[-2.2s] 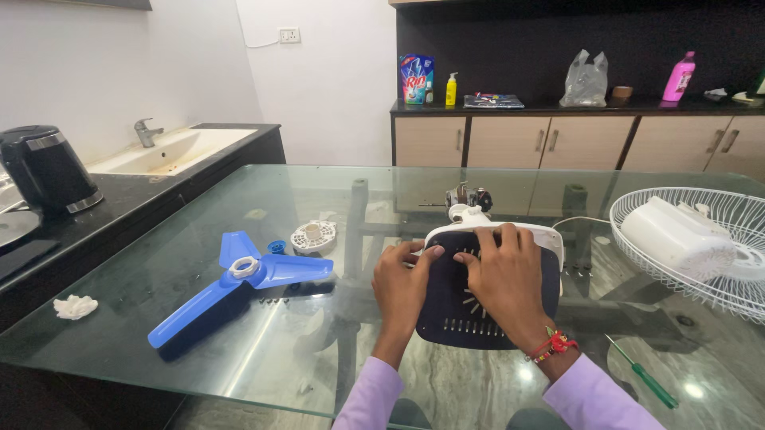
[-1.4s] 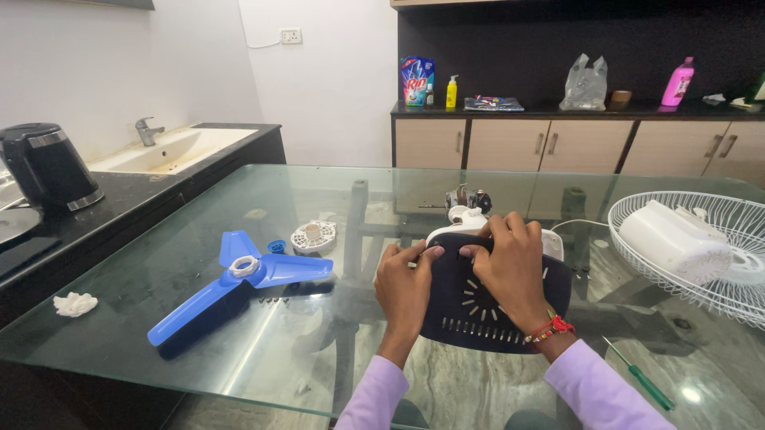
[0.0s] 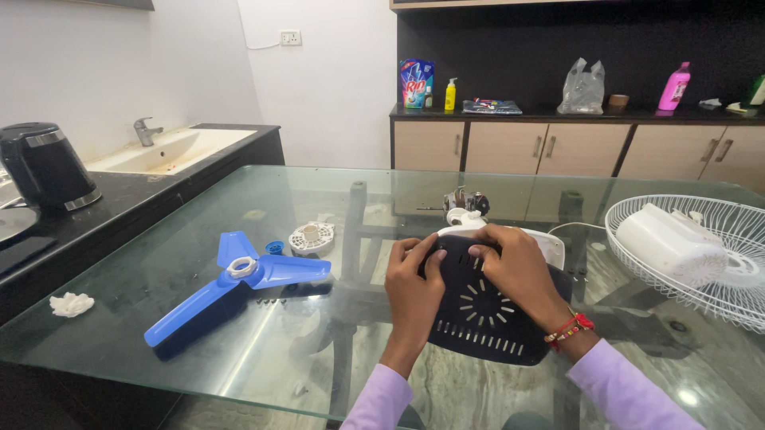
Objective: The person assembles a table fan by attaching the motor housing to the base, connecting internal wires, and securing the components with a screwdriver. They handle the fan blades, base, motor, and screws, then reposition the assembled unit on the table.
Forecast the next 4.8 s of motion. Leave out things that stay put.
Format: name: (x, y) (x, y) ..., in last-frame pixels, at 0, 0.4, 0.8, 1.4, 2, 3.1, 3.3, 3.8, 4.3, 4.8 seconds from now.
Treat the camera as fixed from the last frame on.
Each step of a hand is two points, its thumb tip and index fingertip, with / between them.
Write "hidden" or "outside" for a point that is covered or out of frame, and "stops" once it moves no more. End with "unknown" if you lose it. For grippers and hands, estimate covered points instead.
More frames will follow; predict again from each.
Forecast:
black vented base cover: (493, 301) (502, 304) (498, 311) (476, 306) (464, 295) (531, 331) (529, 333) (529, 335) (516, 337) (503, 356)
white fan base with motor: (493, 233) (493, 233) (493, 233) (488, 240) (474, 230) (471, 252) stops
small black rubber foot: hidden hidden hidden hidden hidden (470, 278) (469, 280) (470, 279) (491, 278) (535, 274)
left hand: (440, 251)/(435, 235) (450, 262)/(442, 248) (443, 280)/(442, 267) (420, 274)/(423, 264) (408, 257)/(409, 248) (460, 279)/(472, 270) (460, 280)/(471, 272) (459, 283)/(471, 274) (452, 287)/(461, 281) (446, 295)/(442, 284)
right hand: (476, 250)/(478, 238) (485, 256)/(488, 242) (532, 257)/(534, 239) (544, 280)/(553, 271) (529, 266)/(530, 260) (476, 290)/(473, 263) (472, 288)/(467, 268) (473, 290)/(472, 274) (495, 291)/(494, 271) (540, 286)/(538, 271)

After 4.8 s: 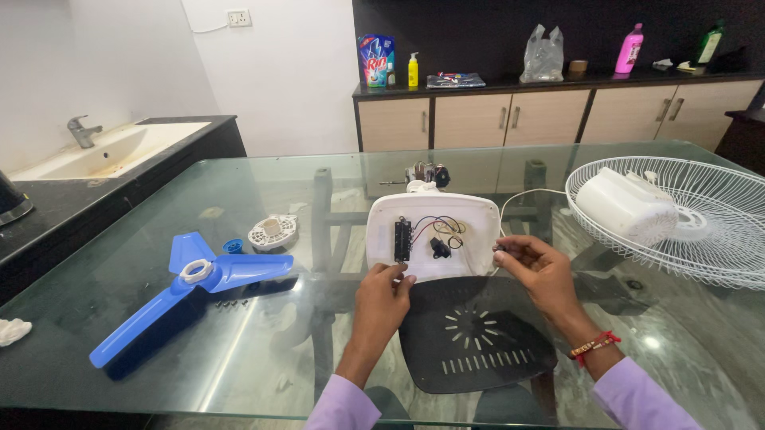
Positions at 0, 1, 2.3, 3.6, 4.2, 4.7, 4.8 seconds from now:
small black rubber foot: (497, 247) (506, 248) (450, 242) (457, 248) stops
left hand: (410, 277)/(406, 266) (513, 250)/(513, 237) (442, 249)/(445, 239) (450, 253)/(455, 244) stops
right hand: (502, 259)/(500, 245) (523, 250)/(510, 244) (547, 241)/(543, 239) (561, 243)/(561, 237) (556, 246)/(557, 240) (571, 237)/(568, 232) (569, 231)/(566, 227)

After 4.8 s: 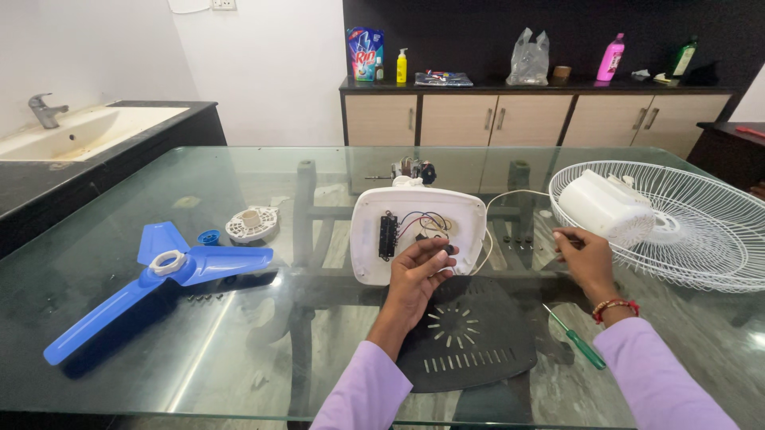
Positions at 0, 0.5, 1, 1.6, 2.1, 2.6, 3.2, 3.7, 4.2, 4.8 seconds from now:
small black rubber foot: (451, 250) (462, 262) (471, 264) (550, 236) (535, 240) stops
left hand: (443, 255)/(445, 241) (456, 267)/(458, 252) (460, 271)/(460, 258) (453, 263)/(455, 252) (448, 261)/(451, 252) (446, 259)/(451, 251) (433, 251)/(442, 253) (393, 246)/(388, 267) (337, 248)/(334, 257) (337, 243)/(326, 235)
right hand: (556, 235)/(553, 230) (479, 273)/(471, 248) (482, 277)/(477, 259) (549, 237)/(552, 232) (545, 242)/(539, 237) (550, 246)/(534, 235) (565, 229)/(552, 218) (527, 238)/(518, 222) (490, 272)/(486, 261) (483, 277)/(484, 269)

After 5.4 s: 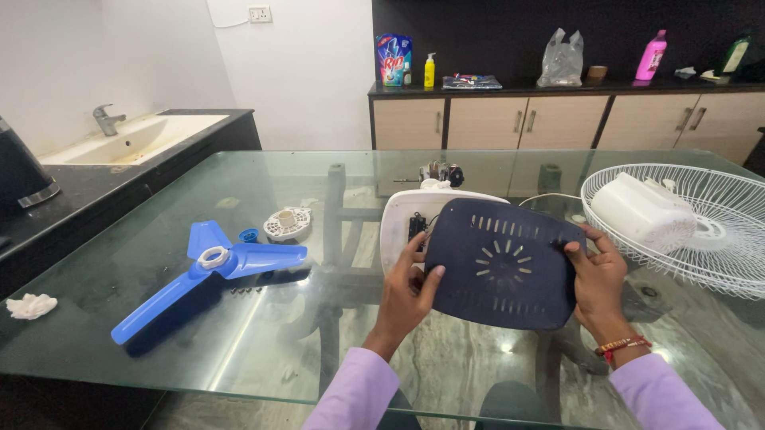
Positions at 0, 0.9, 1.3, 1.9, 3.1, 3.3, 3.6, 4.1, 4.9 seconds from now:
black vented base cover: (503, 264) (486, 238) (522, 206) (698, 207) outside outside outside (764, 260) (734, 258)
left hand: (437, 272)/(421, 238) (386, 243)/(381, 230) (417, 263)/(416, 254) (441, 271)/(434, 261) (436, 271)/(434, 264) (435, 271)/(433, 263) (434, 271)/(433, 264) (434, 270)/(432, 261) (678, 339)/(653, 256)
right hand: (569, 243)/(573, 227) (561, 253)/(549, 241) (595, 238)/(584, 226) outside outside outside outside outside (632, 255)/(573, 242)

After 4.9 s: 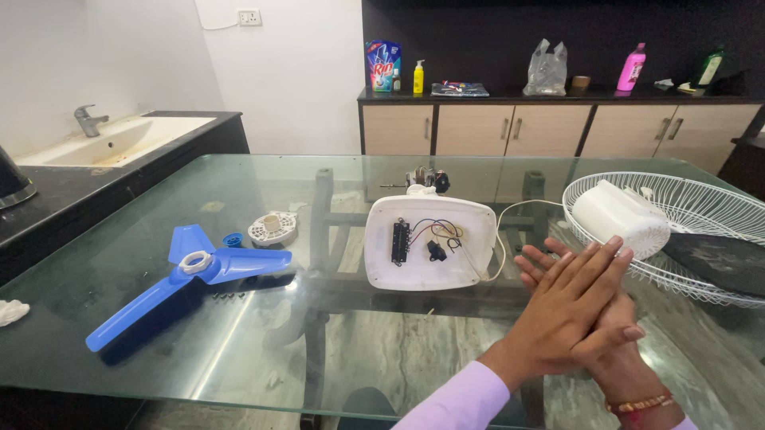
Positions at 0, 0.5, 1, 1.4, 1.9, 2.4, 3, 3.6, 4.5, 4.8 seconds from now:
left hand: (647, 338)/(623, 258) (554, 292)/(551, 249) (456, 250)/(538, 264) (382, 236)/(403, 230) (373, 238)/(362, 224) (375, 242)/(373, 232) (376, 245)/(373, 238) (376, 243)/(371, 236) (380, 243)/(375, 238) (383, 244)/(377, 236)
right hand: (606, 257)/(551, 244) (635, 264)/(577, 251) (503, 297)/(510, 249) (513, 264)/(536, 235) (489, 243)/(506, 222) (480, 271)/(496, 226) (486, 261)/(500, 255) (513, 253)/(504, 243) (505, 248)/(505, 243) (505, 243)/(504, 240)

